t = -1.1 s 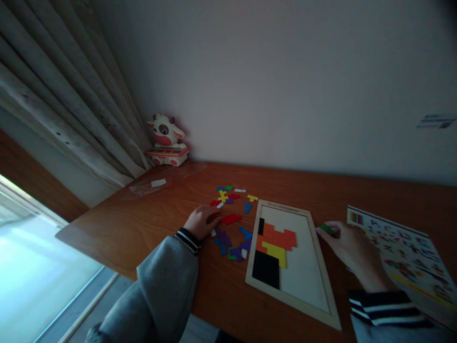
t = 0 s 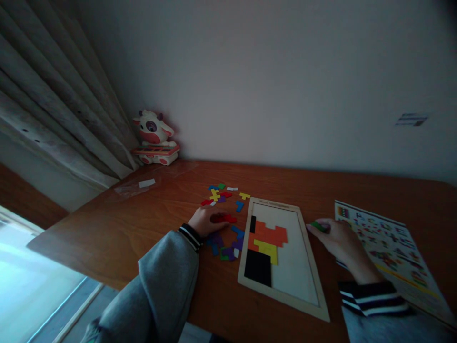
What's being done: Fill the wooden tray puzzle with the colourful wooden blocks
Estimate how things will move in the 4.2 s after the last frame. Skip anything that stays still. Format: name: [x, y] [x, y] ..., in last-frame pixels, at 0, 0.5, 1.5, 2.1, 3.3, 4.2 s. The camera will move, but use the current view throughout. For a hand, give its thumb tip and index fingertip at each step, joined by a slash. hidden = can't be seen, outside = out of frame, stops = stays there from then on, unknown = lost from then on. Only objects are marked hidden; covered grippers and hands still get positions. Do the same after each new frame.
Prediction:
small bunch of red blocks: [216, 218] [218, 219] [218, 218] [201, 216] [204, 218] [208, 216]
bunch of red blocks: [229, 218] [229, 218] [229, 218] [229, 218] [214, 217] [219, 214]
left hand: [228, 223]/[227, 214] [229, 223]/[229, 217] [227, 220]/[230, 215] [210, 216]/[213, 213] [199, 222]/[212, 215] [214, 219]/[216, 213]
right hand: [309, 225]/[314, 225] [311, 217]/[318, 216] [279, 220]/[275, 216] [234, 219]/[228, 218] [224, 221]/[223, 220] [227, 216]/[228, 219]

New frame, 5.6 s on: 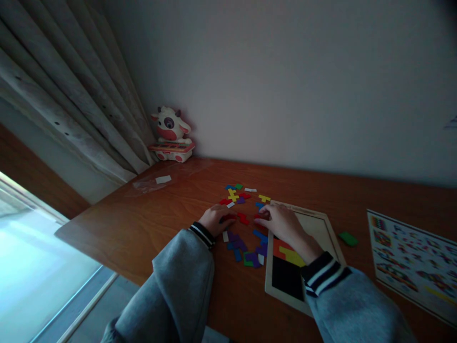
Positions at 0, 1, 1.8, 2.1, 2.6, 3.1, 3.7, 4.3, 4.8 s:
wooden puzzle tray: [306, 252] [306, 252] [306, 252] [306, 252] [306, 252] [306, 252] [306, 252] [306, 252] [303, 237]
small bunch of red blocks: [228, 218] [220, 203] [224, 204] [222, 205] [223, 204] [223, 206] [270, 213] [280, 223] [278, 217]
bunch of red blocks: [261, 216] [245, 215] [245, 196] [244, 200] [247, 210] [247, 211] [314, 219] [319, 230] [315, 214]
left hand: [234, 219]/[236, 216] [224, 201]/[225, 199] [227, 205]/[228, 205] [225, 206]/[226, 205] [226, 206]/[227, 205] [229, 207]/[231, 206] [276, 216]/[277, 213] [284, 222]/[281, 221] [283, 218]/[280, 217]
right hand: [256, 220]/[260, 215] [242, 221]/[243, 215] [250, 201]/[246, 201] [246, 204]/[244, 206] [245, 211]/[243, 210] [244, 215]/[245, 210] [314, 224]/[307, 218] [322, 226]/[314, 224] [315, 214]/[308, 211]

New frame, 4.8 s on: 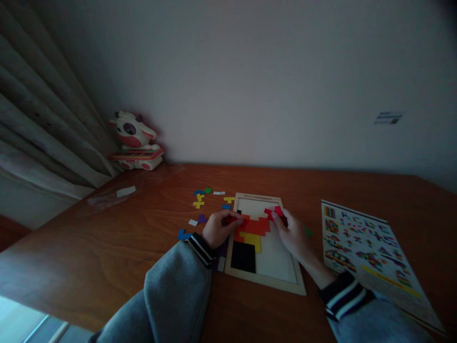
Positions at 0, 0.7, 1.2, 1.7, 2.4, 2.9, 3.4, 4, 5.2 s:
small bunch of red blocks: [239, 220] [244, 231] [246, 233] [248, 234] [251, 239] [252, 242] [253, 243] [253, 244] [249, 243]
bunch of red blocks: [274, 212] [277, 254] [280, 253] [280, 253] [278, 245] [279, 248] [276, 255] [279, 268] [274, 267]
left hand: [242, 221]/[242, 220] [246, 231]/[247, 228] [247, 233]/[248, 231] [248, 235]/[249, 234] [251, 240]/[255, 240] [254, 243]/[257, 245] stops
right hand: [273, 212]/[270, 210] [272, 249]/[268, 252] [276, 249]/[274, 253] [281, 249]/[276, 249] [279, 238]/[278, 236] [281, 245]/[280, 246] [278, 258]/[279, 256] [276, 268]/[274, 265] [268, 266]/[261, 258]

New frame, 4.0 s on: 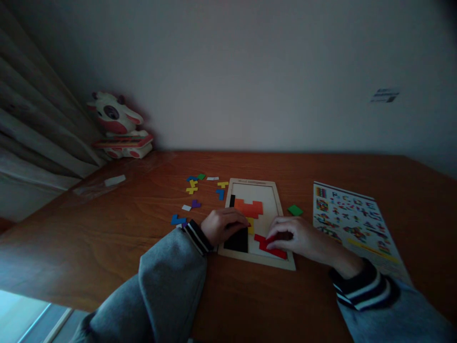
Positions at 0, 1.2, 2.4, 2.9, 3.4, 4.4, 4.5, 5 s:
small bunch of red blocks: [246, 225] [241, 224] hidden [235, 214] [238, 213] [236, 218] stops
left hand: [246, 226]/[250, 227] [246, 226]/[250, 227] [238, 222]/[249, 226] [233, 212]/[244, 215] [243, 215]/[246, 210] [249, 222]/[246, 218] stops
right hand: [267, 246]/[265, 243] [260, 244]/[254, 238] [262, 238]/[255, 234] [260, 233]/[249, 230] [263, 225]/[253, 216] [273, 243]/[259, 242] [273, 243]/[259, 243] [260, 241]/[259, 236]

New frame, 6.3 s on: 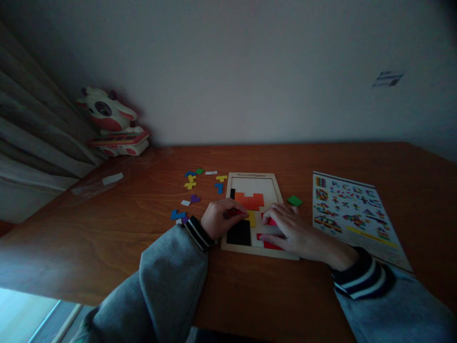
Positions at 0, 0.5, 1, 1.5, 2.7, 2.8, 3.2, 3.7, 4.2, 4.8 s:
small bunch of red blocks: [235, 212] [238, 213] [248, 214] [273, 192] [272, 192] [271, 193] [266, 198] [263, 203] [266, 197] [266, 198]
purple T-shaped block: hidden hidden hidden [194, 226] [258, 244] [260, 244] [260, 244] [257, 242] stops
left hand: [247, 216]/[246, 214] [252, 219]/[251, 213] [258, 221]/[261, 215] [195, 204]/[197, 199] [259, 256]/[257, 244] [261, 260]/[258, 244] [262, 264]/[261, 247] [249, 223]/[252, 214] [213, 216]/[216, 209] [216, 227]/[220, 218]
right hand: [262, 237]/[267, 228] [258, 223]/[254, 215] [253, 224]/[251, 225] [276, 199]/[273, 196] [275, 197]/[270, 196] [274, 198]/[270, 197] [269, 204]/[266, 201] [266, 208]/[263, 206] [271, 203]/[268, 201] [271, 203]/[268, 201]

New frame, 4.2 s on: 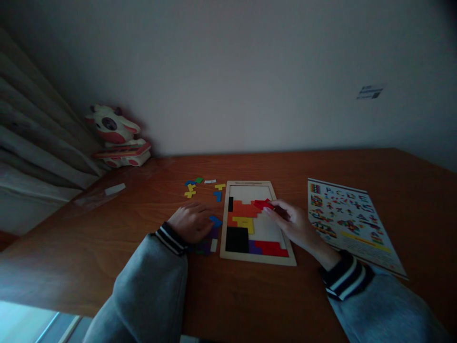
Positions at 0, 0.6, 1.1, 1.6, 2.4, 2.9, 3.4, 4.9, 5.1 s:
small bunch of red blocks: [262, 205] [262, 205] [263, 205] [262, 205] [263, 205] [264, 205] [262, 205] [251, 219] [252, 219]
purple angled block: [214, 232] [213, 229] [218, 226] [231, 229] [253, 236] stops
left hand: [212, 224]/[215, 217] [215, 235]/[219, 226] [224, 231]/[225, 224] [270, 248]/[265, 237] [252, 235]/[255, 219] [249, 231]/[253, 218] [248, 228]/[250, 217] [252, 223]/[249, 219] [252, 222]/[249, 220]
right hand: [267, 210]/[264, 208] [267, 210]/[264, 208] [266, 210]/[264, 208] [266, 210]/[263, 208] [267, 210]/[264, 208] [267, 209]/[265, 207] [267, 210]/[264, 208] [278, 223]/[273, 215] [277, 227]/[271, 218]

